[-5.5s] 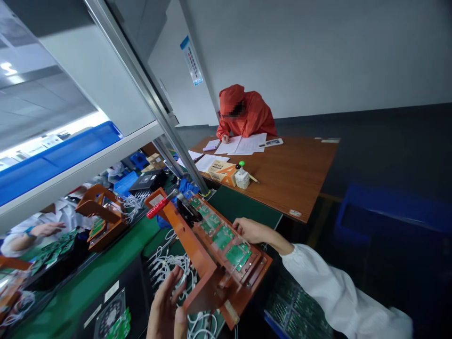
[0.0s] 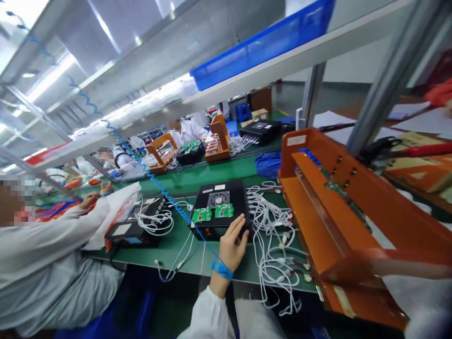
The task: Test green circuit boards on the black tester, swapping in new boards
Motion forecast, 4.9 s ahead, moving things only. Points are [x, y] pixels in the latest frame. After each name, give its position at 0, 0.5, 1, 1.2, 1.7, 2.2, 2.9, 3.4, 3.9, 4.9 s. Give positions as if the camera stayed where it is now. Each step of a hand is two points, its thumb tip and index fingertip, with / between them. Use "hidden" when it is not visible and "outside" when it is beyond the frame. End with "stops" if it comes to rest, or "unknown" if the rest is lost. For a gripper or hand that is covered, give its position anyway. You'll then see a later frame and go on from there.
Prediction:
green circuit board: [203, 215] [203, 215] [203, 215] [202, 216] [199, 212] [146, 259] [156, 254] [155, 254] stops
white test cable with inline connector: [177, 267] [177, 267] [177, 267] [177, 267] [177, 267] [177, 267] [181, 258] stops
left hand: [246, 233]/[247, 220] [244, 234]/[245, 219] [213, 252]/[216, 241] [189, 261]/[192, 251] [176, 261]/[179, 249] [140, 267]/[141, 264] [149, 260]/[144, 256] [148, 262]/[144, 261] stops

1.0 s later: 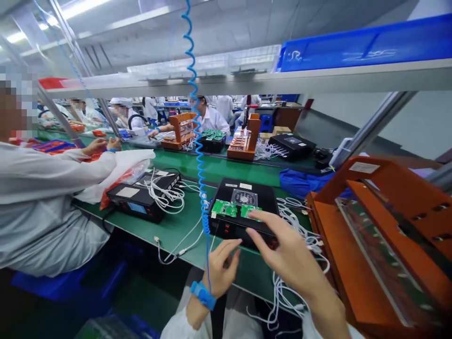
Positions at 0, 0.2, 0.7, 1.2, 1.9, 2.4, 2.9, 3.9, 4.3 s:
green circuit board: [225, 208] [224, 208] [224, 203] [148, 232] [161, 230] stops
white test cable with inline connector: [174, 255] [174, 255] [174, 255] [174, 255] [188, 244] [190, 243] stops
left hand: [238, 252]/[244, 242] [205, 252]/[209, 242] [192, 247]/[195, 235] [146, 239]/[144, 235] [155, 234]/[148, 227] [156, 237]/[149, 233] [155, 237]/[148, 234] [154, 240]/[152, 234] [154, 241]/[154, 236]

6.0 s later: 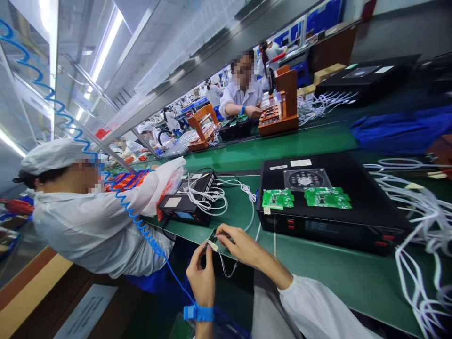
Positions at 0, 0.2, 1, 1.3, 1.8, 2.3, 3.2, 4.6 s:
green circuit board: [213, 238] [213, 238] [212, 236] [214, 236] [215, 237] [208, 230] [206, 231] [202, 242]
white test cable with inline connector: [236, 264] [236, 265] [235, 265] [236, 266] [237, 265] [238, 257] stops
white test cable: [249, 226] [249, 226] [244, 223] [245, 223] [246, 222] [244, 221] [238, 230] [238, 230]
left hand: [210, 247]/[207, 242] [211, 247]/[208, 242] [211, 248]/[208, 242] [213, 248]/[210, 243] [213, 249]/[213, 241] [206, 239]/[207, 233] [199, 234]/[192, 217] [325, 264]/[333, 264]
right hand: [219, 235]/[216, 239] [219, 235]/[217, 240] [215, 236]/[215, 240] [216, 236]/[215, 240] [215, 237]/[213, 241] [208, 228]/[208, 235] [274, 257]/[272, 259] [280, 271]/[279, 268]

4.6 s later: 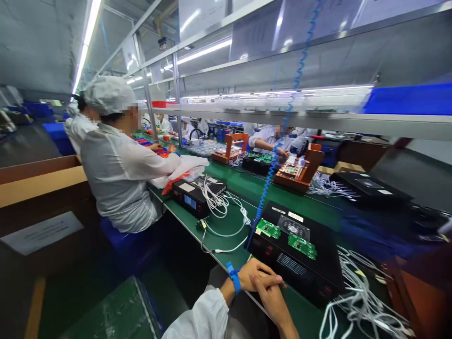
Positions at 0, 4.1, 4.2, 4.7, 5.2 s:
left hand: [285, 280]/[287, 288] [289, 283]/[280, 282] [288, 282]/[279, 283] [284, 278]/[277, 283] [285, 279]/[277, 287]

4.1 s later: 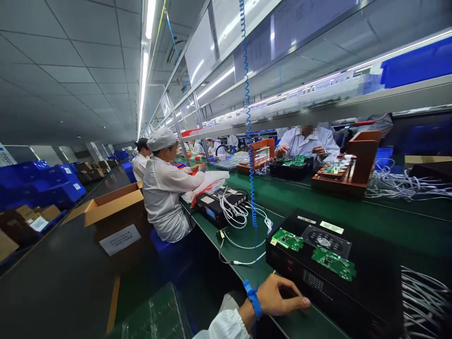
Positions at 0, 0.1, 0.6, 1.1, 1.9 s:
left hand: [310, 303]/[307, 306] [308, 302]/[306, 306] [303, 296]/[302, 305] [304, 297]/[298, 308] [300, 288]/[306, 307]

